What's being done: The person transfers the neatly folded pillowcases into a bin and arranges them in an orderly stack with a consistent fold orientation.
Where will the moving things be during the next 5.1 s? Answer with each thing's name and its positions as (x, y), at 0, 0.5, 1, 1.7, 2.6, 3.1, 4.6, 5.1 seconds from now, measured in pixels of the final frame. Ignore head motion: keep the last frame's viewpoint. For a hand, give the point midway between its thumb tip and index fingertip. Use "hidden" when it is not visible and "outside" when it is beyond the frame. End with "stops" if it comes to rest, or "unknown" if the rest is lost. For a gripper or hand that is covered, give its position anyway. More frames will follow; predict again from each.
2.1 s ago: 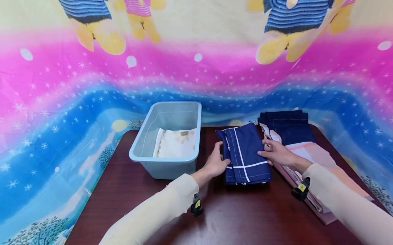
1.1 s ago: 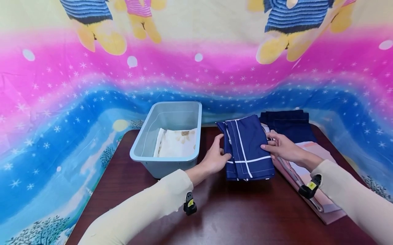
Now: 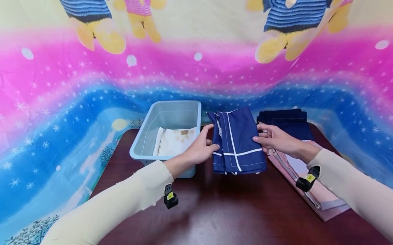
navy pillowcase with white stripes: (236, 142) (228, 142) (219, 139) (205, 135) (186, 129) (180, 126) (170, 128) (170, 131)
left hand: (219, 134) (209, 134) (198, 130) (186, 126) (168, 120) (164, 116) (156, 120) (156, 123)
right hand: (253, 133) (247, 135) (238, 133) (226, 129) (208, 122) (202, 120) (191, 123) (190, 127)

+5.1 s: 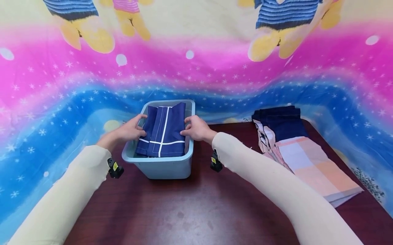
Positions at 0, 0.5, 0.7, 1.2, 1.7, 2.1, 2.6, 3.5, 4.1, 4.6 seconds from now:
navy pillowcase with white stripes: (163, 131) (163, 133) (164, 133) (165, 134) (165, 140) (169, 145) stops
left hand: (149, 124) (150, 126) (151, 127) (151, 130) (152, 131) (153, 132) (155, 132) (164, 136) (172, 138) (178, 141)
right hand: (183, 127) (183, 129) (183, 129) (183, 129) (182, 130) (181, 130) (181, 131) (196, 130) (206, 137) (213, 140)

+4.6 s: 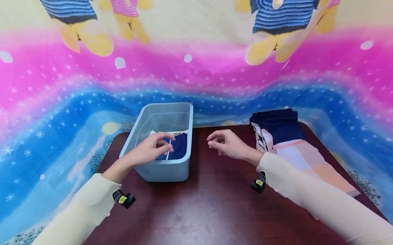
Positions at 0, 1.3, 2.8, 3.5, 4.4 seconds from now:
left hand: (175, 144) (203, 146) (227, 168) (222, 172) (221, 175)
right hand: (210, 143) (239, 142) (271, 145) (288, 146) unknown

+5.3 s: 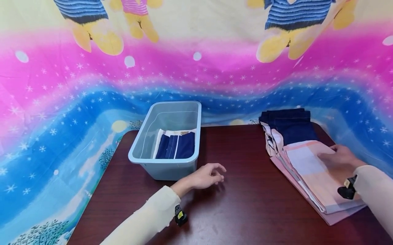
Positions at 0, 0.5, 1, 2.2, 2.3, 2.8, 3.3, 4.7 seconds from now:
pink and peach plaid pillowcase: hidden hidden (315, 174) (295, 175) (293, 175) (279, 172) (269, 170) (256, 167)

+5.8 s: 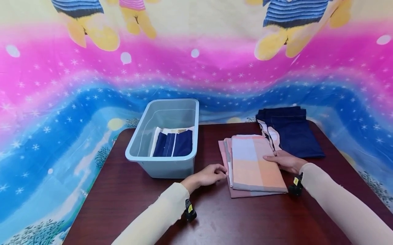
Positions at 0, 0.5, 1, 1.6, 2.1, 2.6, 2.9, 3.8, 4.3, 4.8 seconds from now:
left hand: (229, 175) (228, 175) (229, 176) (226, 170) (227, 161) (230, 157) (232, 156) stops

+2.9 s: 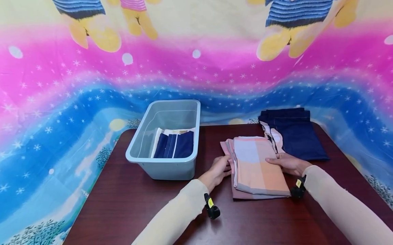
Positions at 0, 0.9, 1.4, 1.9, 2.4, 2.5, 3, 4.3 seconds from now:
right hand: (268, 162) (268, 162) (270, 158) stops

